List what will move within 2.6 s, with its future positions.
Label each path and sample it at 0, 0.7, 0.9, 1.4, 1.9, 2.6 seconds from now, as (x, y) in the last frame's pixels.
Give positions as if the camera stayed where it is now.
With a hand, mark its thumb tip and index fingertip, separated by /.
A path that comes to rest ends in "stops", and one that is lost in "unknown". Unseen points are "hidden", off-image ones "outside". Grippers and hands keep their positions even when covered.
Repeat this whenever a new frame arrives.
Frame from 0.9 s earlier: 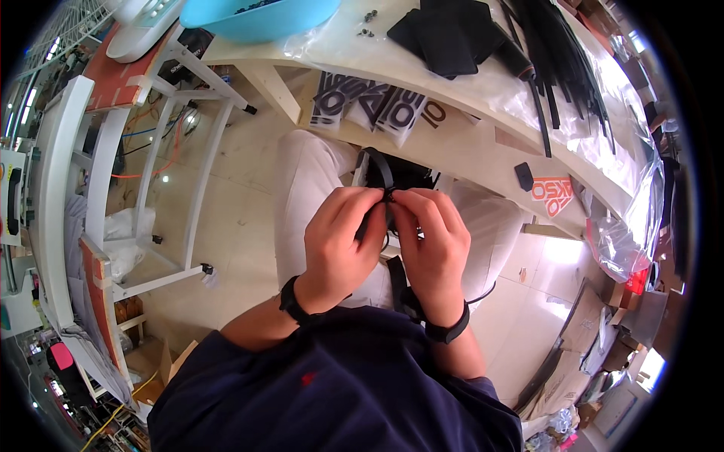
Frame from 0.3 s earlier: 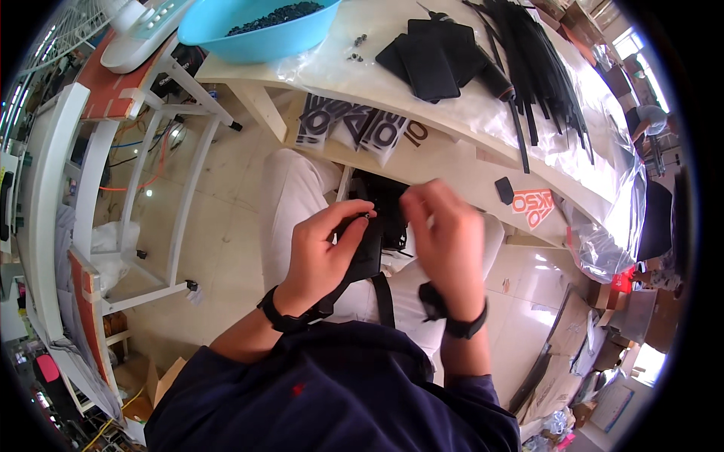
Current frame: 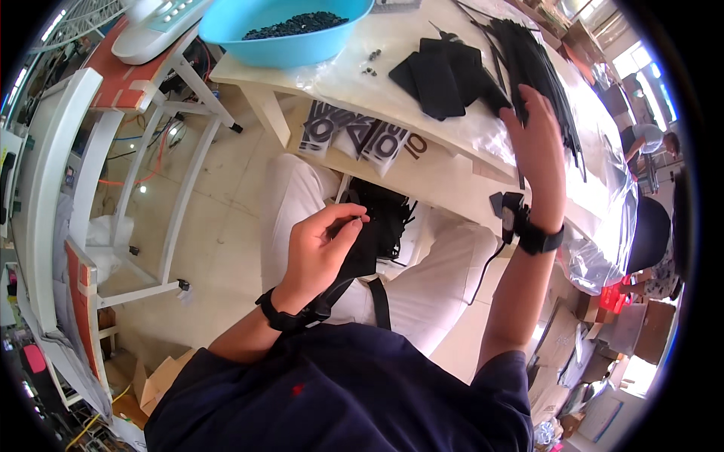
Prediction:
black electric screwdriver: (492, 93) (572, 147) (509, 239) (385, 280) (379, 276) (376, 269)
black luggage tag with strap: (360, 251) (363, 252) (347, 260) (330, 272) (322, 269) (328, 263)
left hand: (355, 225)/(362, 213) (345, 219)/(358, 193) (328, 210)/(347, 195) (318, 214)/(338, 203) (310, 212)/(330, 204) (312, 210)/(330, 199)
right hand: (508, 109)/(521, 91) (554, 182)/(550, 165) (510, 260)/(485, 230) (400, 303)/(395, 276) (401, 302)/(394, 265) (397, 299)/(393, 254)

